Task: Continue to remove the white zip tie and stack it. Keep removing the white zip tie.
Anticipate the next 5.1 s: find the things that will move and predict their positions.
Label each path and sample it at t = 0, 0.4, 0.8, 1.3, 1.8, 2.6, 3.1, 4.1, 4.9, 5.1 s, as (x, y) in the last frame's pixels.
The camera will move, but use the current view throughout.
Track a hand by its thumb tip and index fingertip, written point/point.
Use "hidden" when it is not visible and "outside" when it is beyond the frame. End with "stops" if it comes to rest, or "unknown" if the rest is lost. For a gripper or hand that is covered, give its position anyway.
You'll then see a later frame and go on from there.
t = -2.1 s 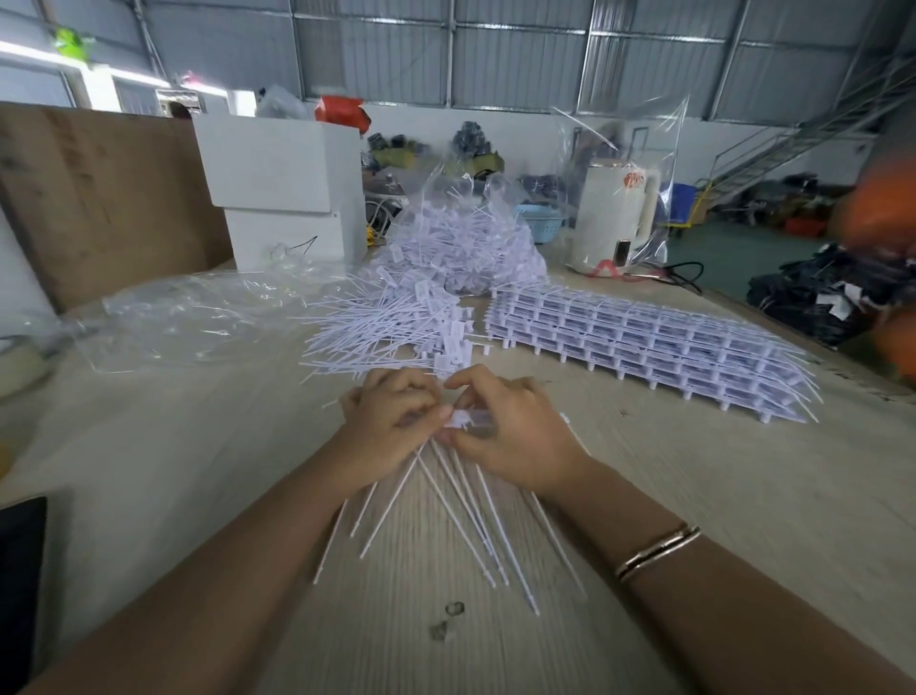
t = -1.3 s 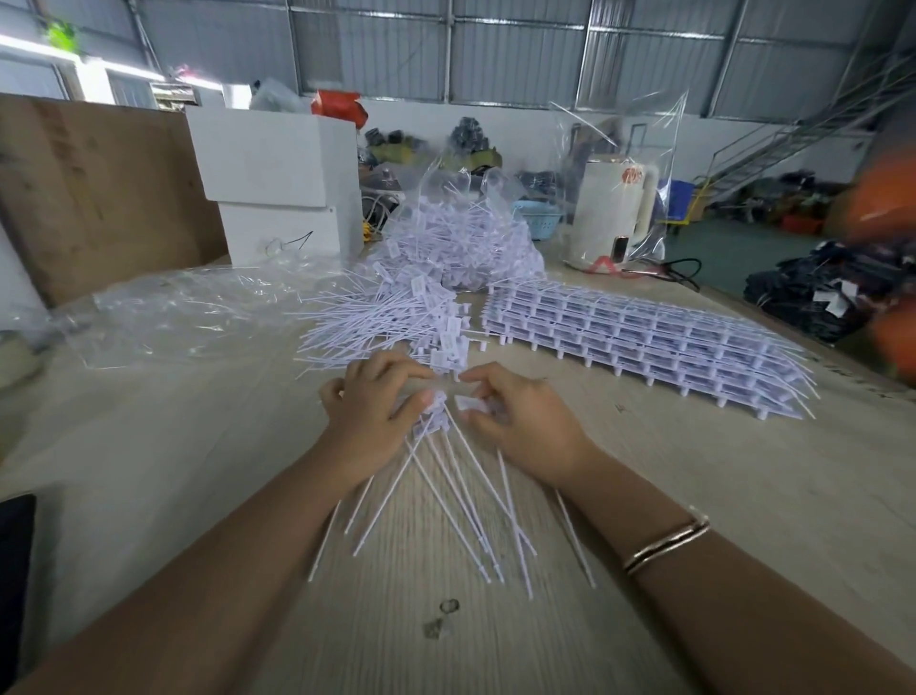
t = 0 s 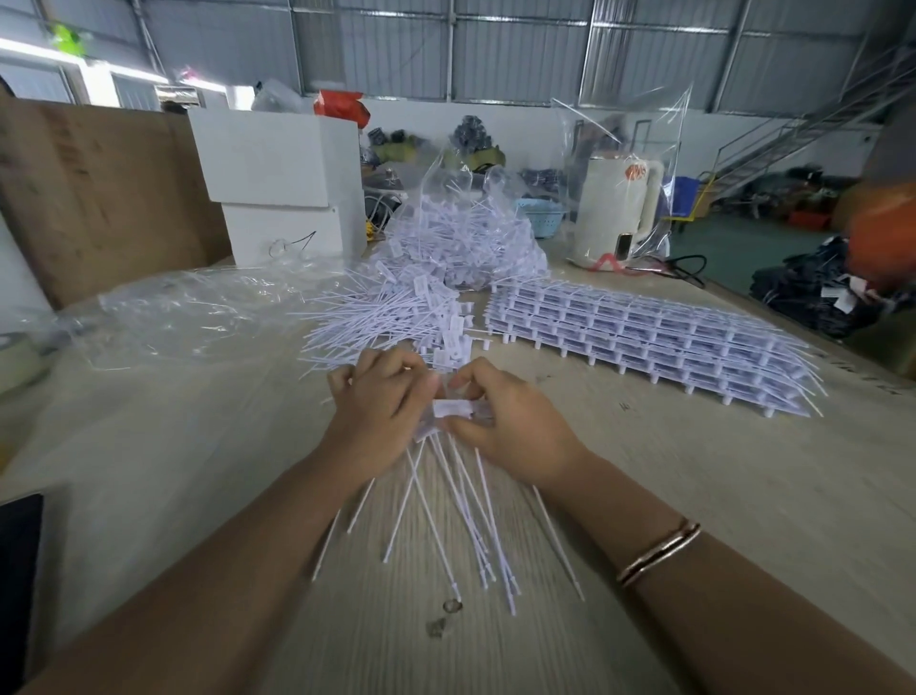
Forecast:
white zip tie strip: (467, 411) (470, 402) (534, 410) hidden hidden hidden hidden hidden hidden hidden
bunch of white zip ties: (426, 476) (426, 476) (426, 476) (426, 476) (414, 441) (421, 293) hidden hidden hidden hidden
white zip tie strip: hidden hidden hidden hidden hidden hidden hidden (609, 291) (502, 417) (466, 389)
left hand: (432, 372)/(441, 395) (452, 391)/(437, 406) (418, 362)/(423, 376) (373, 341)/(342, 396) (443, 422)/(388, 434) (374, 336)/(390, 312) (373, 358)/(389, 322) (549, 359)/(572, 366) (497, 440)/(498, 417) (451, 404)/(465, 382)
right hand: (437, 417)/(450, 384) (463, 409)/(461, 396) (505, 360)/(491, 380) (480, 386)/(486, 399) (448, 441)/(422, 458) (543, 382)/(505, 381) (530, 386)/(495, 388) (573, 264)/(565, 263) (518, 317)/(520, 290) (496, 333)/(503, 301)

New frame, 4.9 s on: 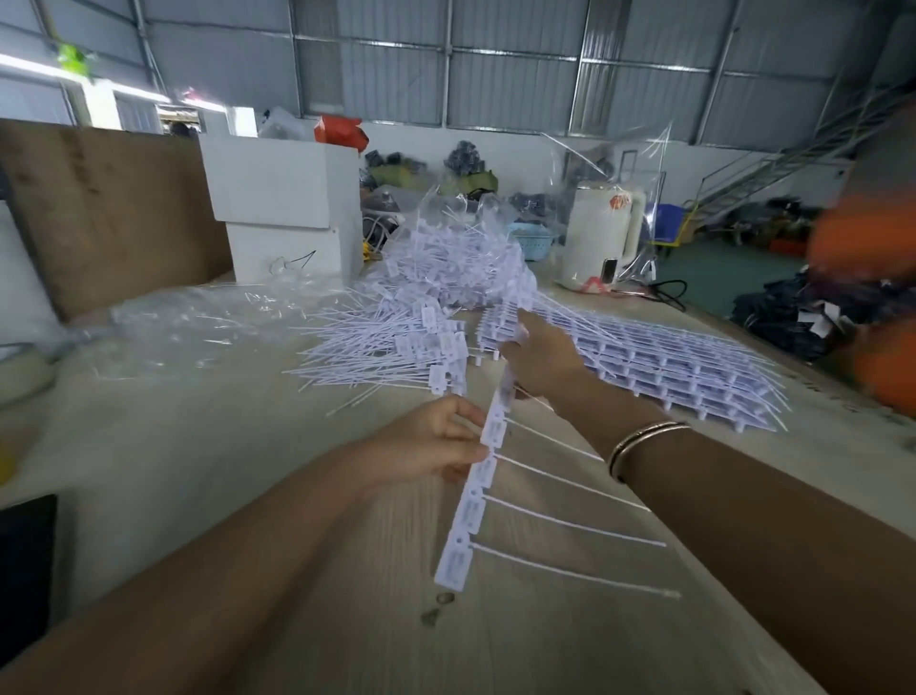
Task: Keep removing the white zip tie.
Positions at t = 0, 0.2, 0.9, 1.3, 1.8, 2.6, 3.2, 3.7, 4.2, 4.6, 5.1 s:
white zip tie strip: (492, 430) (459, 403) (543, 402) (542, 422) (569, 410) (565, 397) (540, 415) (578, 419) (526, 419) (587, 426) (510, 419)
bunch of white zip ties: hidden hidden hidden hidden (406, 452) (396, 445) (399, 466) (409, 459) (402, 474) stops
left hand: (487, 451)/(489, 429) (445, 417)/(458, 396) (404, 427)/(408, 428) (413, 425)/(407, 431) (407, 424)/(414, 424) (413, 412)/(400, 425) (418, 409)/(410, 427) (412, 405)/(407, 426) (421, 406)/(421, 414) (402, 396)/(403, 408) (424, 407)/(422, 419)
right hand: (508, 336)/(510, 311) (488, 351)/(494, 322) (482, 402)/(461, 392) (425, 426)/(425, 415) (462, 398)/(458, 398) (469, 392)/(465, 411) (441, 425)/(439, 400) (476, 397)/(477, 413) (451, 424)/(442, 402) (486, 400)/(481, 406) (445, 424)/(441, 403)

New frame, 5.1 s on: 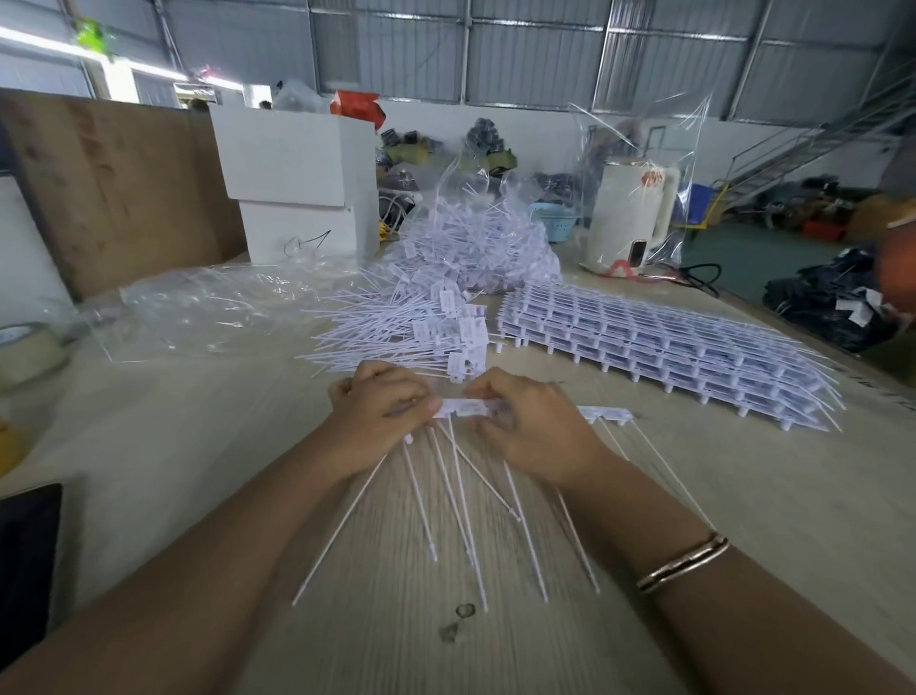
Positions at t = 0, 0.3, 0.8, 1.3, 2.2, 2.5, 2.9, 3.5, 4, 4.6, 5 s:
white zip tie strip: (537, 411) (538, 411) (540, 417) (526, 416) (522, 420) (516, 407) (490, 412) (487, 410) (466, 405) hidden hidden
bunch of white zip ties: (425, 466) (425, 466) (425, 466) (429, 459) (430, 461) (420, 465) (420, 465) (420, 465) (420, 465) (420, 465) (407, 456)
left hand: (445, 397)/(442, 409) (439, 397)/(438, 400) (424, 370)/(437, 372) (437, 394)/(437, 398) (449, 390)/(444, 395) (432, 373)/(427, 367) (450, 399)/(447, 408) (437, 372)/(446, 384) (445, 389)/(445, 393) (393, 339)/(367, 384) (463, 456)/(377, 480)
right hand: (467, 415)/(463, 393) (471, 393)/(481, 422) (453, 410)/(458, 382) (490, 395)/(490, 419) (480, 394)/(484, 418) (491, 409)/(488, 385) (475, 417)/(475, 399) (453, 414)/(459, 387) (473, 406)/(470, 414) (485, 373)/(480, 379) (453, 446)/(436, 470)

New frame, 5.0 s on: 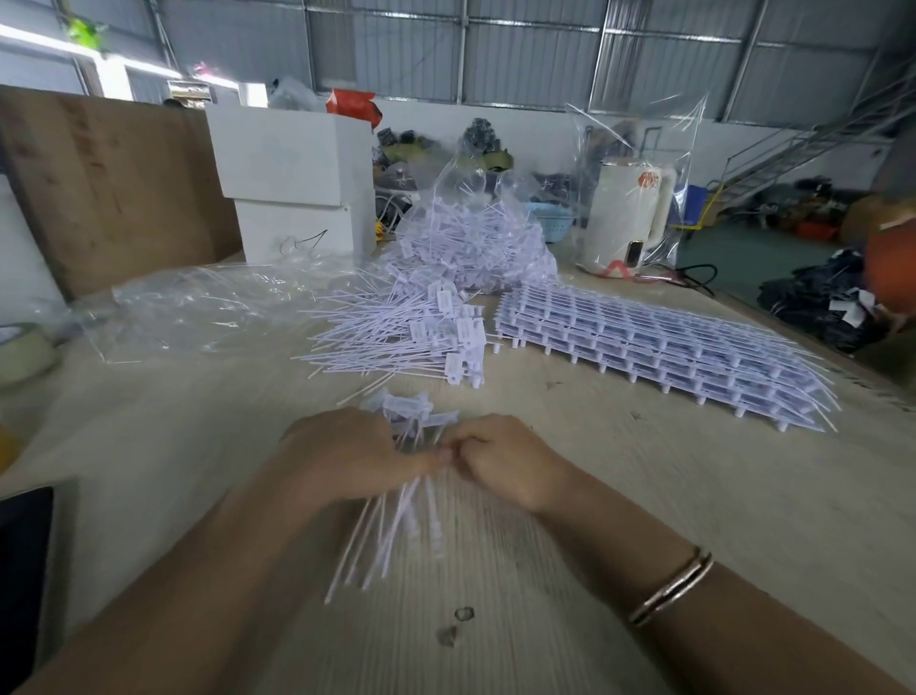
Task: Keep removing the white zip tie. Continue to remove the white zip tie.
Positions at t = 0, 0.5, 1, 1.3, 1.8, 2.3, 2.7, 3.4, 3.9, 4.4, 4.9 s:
bunch of white zip ties: (404, 456) (438, 348) hidden hidden hidden hidden hidden hidden hidden hidden hidden
white zip tie strip: hidden hidden hidden hidden hidden hidden hidden (639, 309) (633, 251) (647, 216) (653, 318)
left hand: (460, 456)/(373, 481) (406, 386)/(393, 390) (378, 345)/(387, 316) (388, 340)/(410, 304) (527, 383)/(551, 383) (554, 391)/(568, 391) (556, 394)/(575, 397) (557, 395)/(575, 404) (559, 392)/(578, 398) (555, 366)/(576, 369) (540, 323)/(557, 289)
right hand: (450, 446)/(432, 470) (545, 395)/(503, 394) (518, 398)/(487, 401) (520, 403)/(486, 404) (581, 373)/(560, 369) (609, 309)/(605, 312) (598, 307)/(594, 304) (607, 300)/(607, 301) (599, 227)/(608, 235) (605, 187)/(608, 200) (599, 252)/(592, 261)

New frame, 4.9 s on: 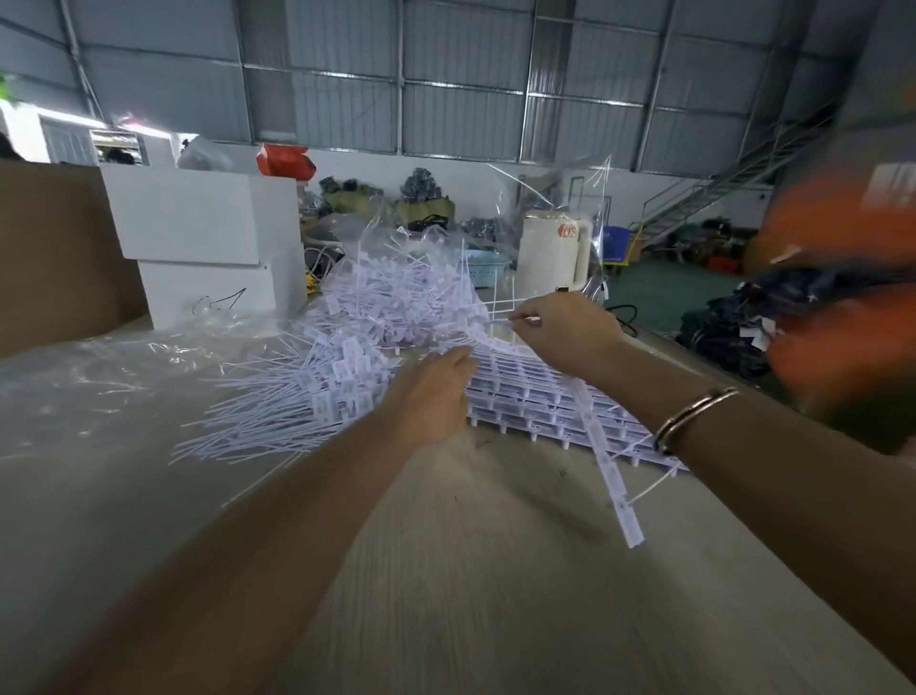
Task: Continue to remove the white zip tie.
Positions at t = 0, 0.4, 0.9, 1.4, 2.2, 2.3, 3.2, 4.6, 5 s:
white zip tie strip: (570, 375) (590, 355) (528, 408) (477, 454) (516, 503) (521, 500) (525, 508) (538, 487) (487, 497)
bunch of white zip ties: hidden hidden hidden hidden hidden hidden (316, 565) (351, 552) (351, 572)
left hand: (461, 385)/(477, 349) (471, 354)/(467, 336) (531, 447)/(516, 425) (467, 534)/(487, 510) (341, 515)/(354, 507) (342, 511)/(358, 506) (363, 502)/(363, 529) (345, 497)/(338, 515) (349, 479)/(367, 485)
right hand: (512, 314)/(508, 321) (542, 260)/(538, 277) (498, 305)/(498, 320) (473, 350)/(484, 351) (420, 475)/(434, 485) (375, 517)/(382, 490) (348, 529)/(366, 494) (417, 463)/(416, 491) (346, 513)/(356, 469)

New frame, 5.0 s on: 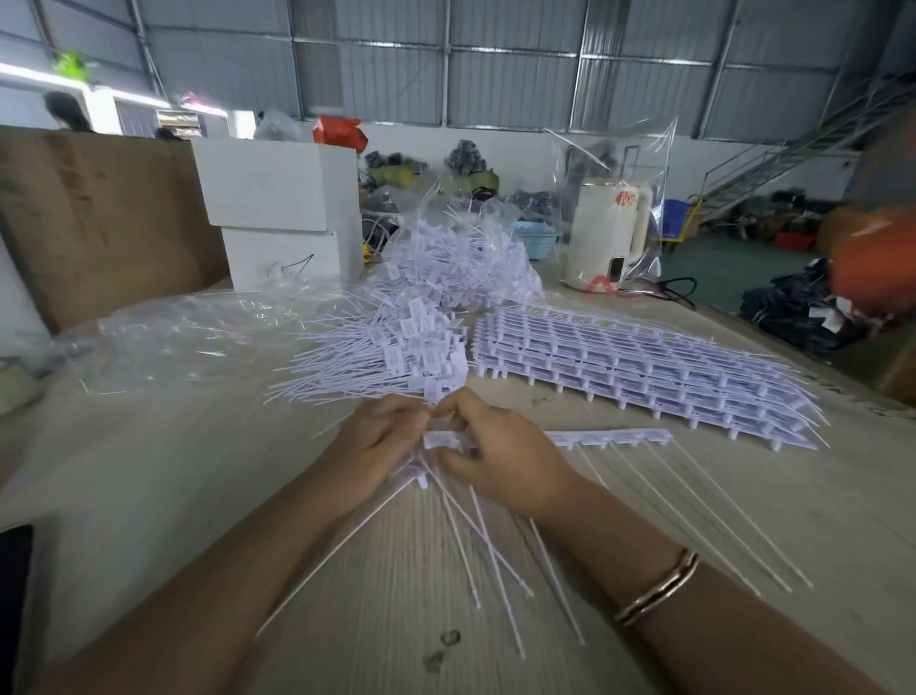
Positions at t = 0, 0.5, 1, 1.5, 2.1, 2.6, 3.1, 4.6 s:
white zip tie strip: (552, 438) (602, 444) (531, 439) (532, 445) (556, 438) (499, 446) (497, 440) (546, 441)
left hand: (428, 416)/(441, 424) (420, 425)/(428, 426) (427, 432)/(435, 443) (430, 434)/(427, 441) (410, 416)/(427, 401) (437, 440)/(438, 439) (416, 402)/(432, 423) (415, 412)/(413, 412)
right hand: (425, 444)/(432, 408) (492, 411)/(491, 433) (445, 440)/(445, 420) (454, 440)/(454, 428) (480, 431)/(483, 425) (456, 449)/(456, 435) (429, 451)/(436, 416) (509, 400)/(504, 416)

